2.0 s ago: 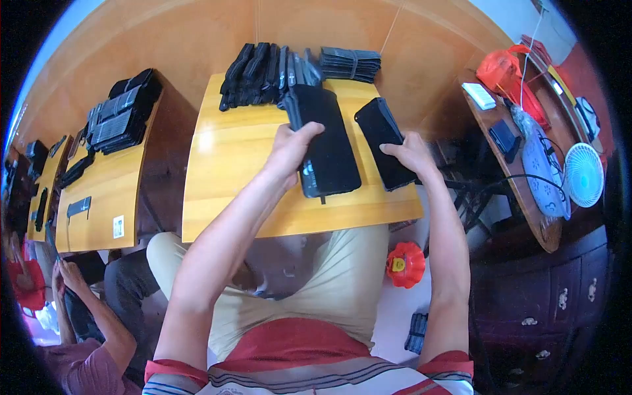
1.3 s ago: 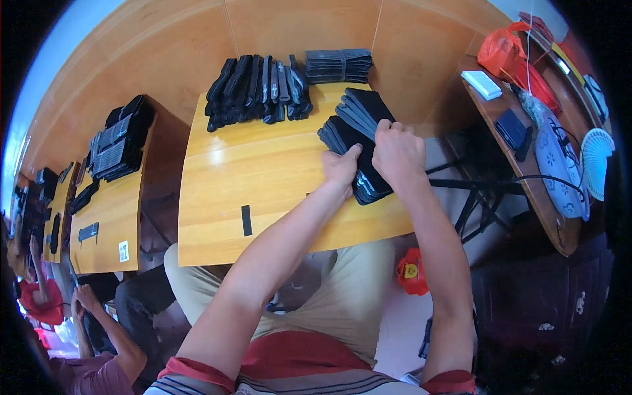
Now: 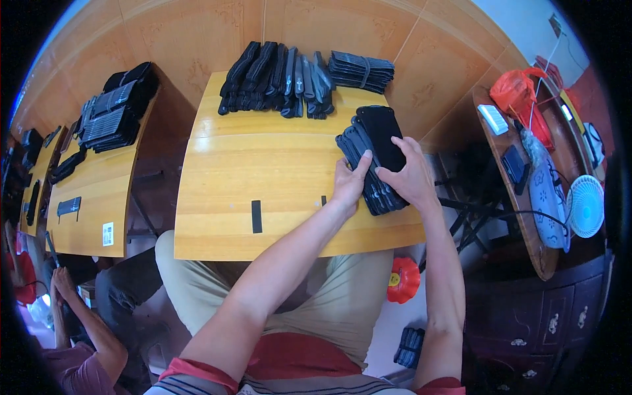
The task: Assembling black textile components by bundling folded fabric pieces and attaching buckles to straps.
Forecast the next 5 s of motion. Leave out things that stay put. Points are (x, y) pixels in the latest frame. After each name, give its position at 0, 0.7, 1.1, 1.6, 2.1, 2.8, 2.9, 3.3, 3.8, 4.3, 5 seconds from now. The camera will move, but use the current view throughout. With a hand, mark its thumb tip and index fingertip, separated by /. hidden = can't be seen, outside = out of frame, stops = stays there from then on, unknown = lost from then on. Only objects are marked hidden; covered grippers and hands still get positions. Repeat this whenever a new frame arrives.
thin stack of black fabric pieces: (383, 141) (393, 137) (386, 151) (384, 148) (386, 137) (383, 138) (384, 139) (458, 143) (446, 113) (392, 153) (389, 162)
left hand: (368, 151)/(358, 155) (365, 154)/(342, 152) (364, 155)/(343, 154) (365, 153)/(342, 144) (373, 160)/(345, 146) (382, 159)/(347, 143) (381, 162)/(346, 144) (373, 162)/(343, 144) (376, 163)/(347, 145) stops
right hand: (382, 169)/(396, 141) (391, 166)/(402, 140) (384, 164)/(394, 149) (376, 174)/(395, 150) (397, 164)/(398, 149) (393, 163)/(398, 148) (393, 163)/(397, 150) (456, 147)/(458, 139) (454, 149)/(459, 129) (389, 172)/(394, 151) (398, 157)/(407, 139)

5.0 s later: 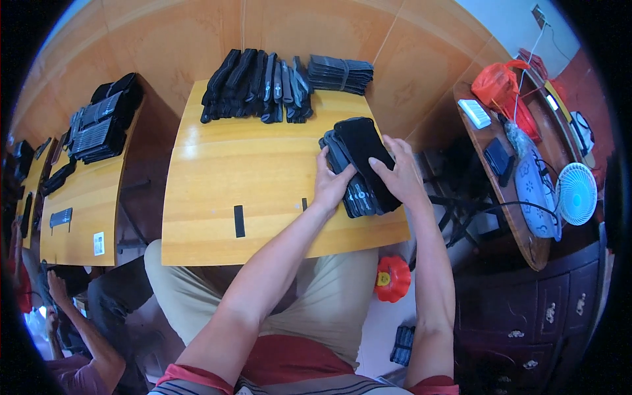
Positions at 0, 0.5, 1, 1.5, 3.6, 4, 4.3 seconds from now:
thick stack of black fabric pieces: (359, 168) (360, 167) (356, 165) (360, 167) (218, 344) (173, 256) (191, 194)
left hand: (356, 163)/(330, 147) (338, 155)/(330, 146) (332, 149)/(329, 146) (356, 154)/(331, 143) (207, 335)/(222, 310) (159, 243)/(167, 218) (181, 176)/(182, 169)
right hand: (376, 155)/(386, 137) (366, 159)/(375, 156) (363, 160)/(381, 149) (374, 168)/(378, 147) (198, 313)/(186, 287) (199, 261)/(210, 222) (224, 251)/(231, 220)

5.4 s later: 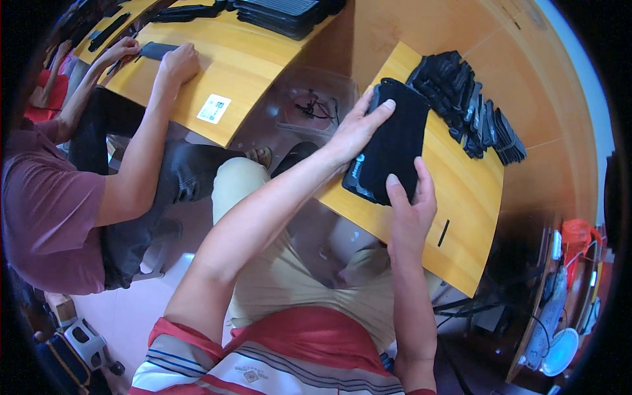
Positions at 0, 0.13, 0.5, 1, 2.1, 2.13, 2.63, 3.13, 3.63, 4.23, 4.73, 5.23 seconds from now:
tangled bunch of black straps: (316, 107) (316, 107) (320, 107) (324, 107) (321, 110) (316, 110) (278, 202) (245, 288) (203, 335) (197, 283) (295, 151) (348, 125)
long black-grey strap: hidden hidden hidden hidden hidden hidden hidden hidden hidden (431, 292) (386, 312) (358, 284)
left hand: (392, 103)/(383, 92) (388, 101)/(377, 96) (333, 93)/(326, 92) (320, 129)/(324, 123) (309, 109)/(305, 101) (305, 111)/(301, 103) (257, 190)/(241, 186) (208, 277)/(195, 269) (123, 259)/(133, 259) (166, 233)/(167, 236) (306, 119)/(296, 114) (352, 195)/(351, 157)
right hand: (394, 177)/(416, 159) (398, 180)/(424, 161) (439, 209)/(456, 193) (491, 245)/(502, 240) (467, 260)/(475, 249) (464, 260)/(473, 248) (331, 262)/(348, 241) (283, 269)/(285, 259) (318, 299)/(311, 301) (441, 325)/(424, 307) (393, 353)/(389, 344) (374, 327)/(367, 321)

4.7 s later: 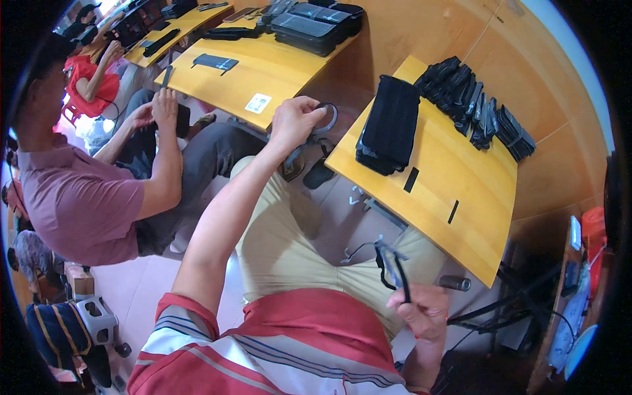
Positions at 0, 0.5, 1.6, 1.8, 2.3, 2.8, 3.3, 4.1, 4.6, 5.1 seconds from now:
tangled bunch of black straps: (314, 133) (349, 105) hidden hidden hidden hidden hidden hidden hidden hidden
long black-grey strap: (389, 263) (362, 235) (341, 284) (341, 287) (348, 282) (335, 288) (329, 287) (296, 277) (299, 281) (325, 285)
short black-grey strap: hidden hidden hidden hidden hidden hidden (396, 254) (429, 278) (474, 263) (494, 189)
left hand: (323, 111)/(316, 108) (354, 155)/(355, 131) (320, 230)/(328, 231) (326, 234)/(331, 240) (345, 223)/(346, 232) (359, 233)/(360, 233) (362, 241)/(355, 240) (309, 210)/(316, 233) (330, 223)/(328, 235) (354, 230)/(355, 235)
right hand: (397, 307)/(394, 302) (377, 277)/(371, 273) (399, 248)/(382, 254) (406, 253)/(388, 260) (425, 235)/(408, 238) (362, 254)/(367, 246) (376, 244)/(382, 243) (446, 261)/(444, 251) (491, 249)/(496, 244) (510, 196)/(513, 192)

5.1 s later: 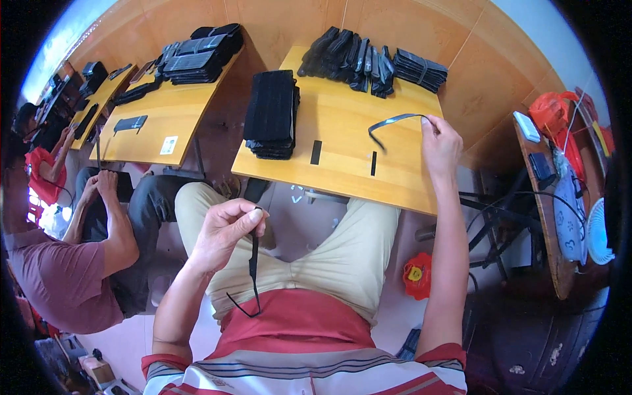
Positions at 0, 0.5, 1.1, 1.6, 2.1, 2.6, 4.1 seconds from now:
long black-grey strap: (254, 272) (254, 244) (270, 173) (281, 179) (283, 184) (276, 178) (275, 102)
short black-grey strap: (393, 119) (391, 102) stops
left hand: (258, 213)/(265, 218) (260, 166)/(271, 168) (242, 138)/(256, 144) (230, 156)/(243, 160) (232, 165)/(248, 162) (226, 160)/(239, 160) (241, 102)/(243, 108)
right hand: (425, 121)/(428, 117) (360, 138)/(362, 128) (287, 192)/(284, 184) (299, 193)/(300, 184) (309, 195)/(305, 187) (305, 191)/(305, 179) (302, 102)/(309, 104)

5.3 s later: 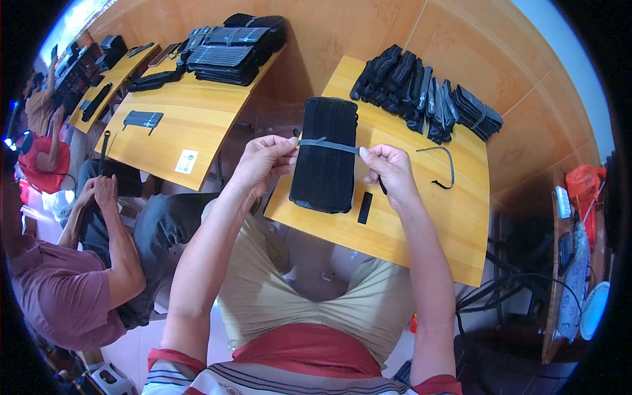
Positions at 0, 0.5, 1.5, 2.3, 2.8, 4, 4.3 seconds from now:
left hand: (293, 138)/(294, 149) (297, 144)/(298, 154) (317, 150)/(303, 151) (310, 147)/(301, 148) (308, 143)/(300, 145) (305, 138)/(298, 143) (315, 139)/(300, 142)
right hand: (361, 150)/(365, 159) (355, 154)/(356, 162) (351, 152)/(350, 162) (339, 161)/(341, 161) (346, 164)/(348, 160) (344, 167)/(349, 150) (345, 169)/(348, 156)

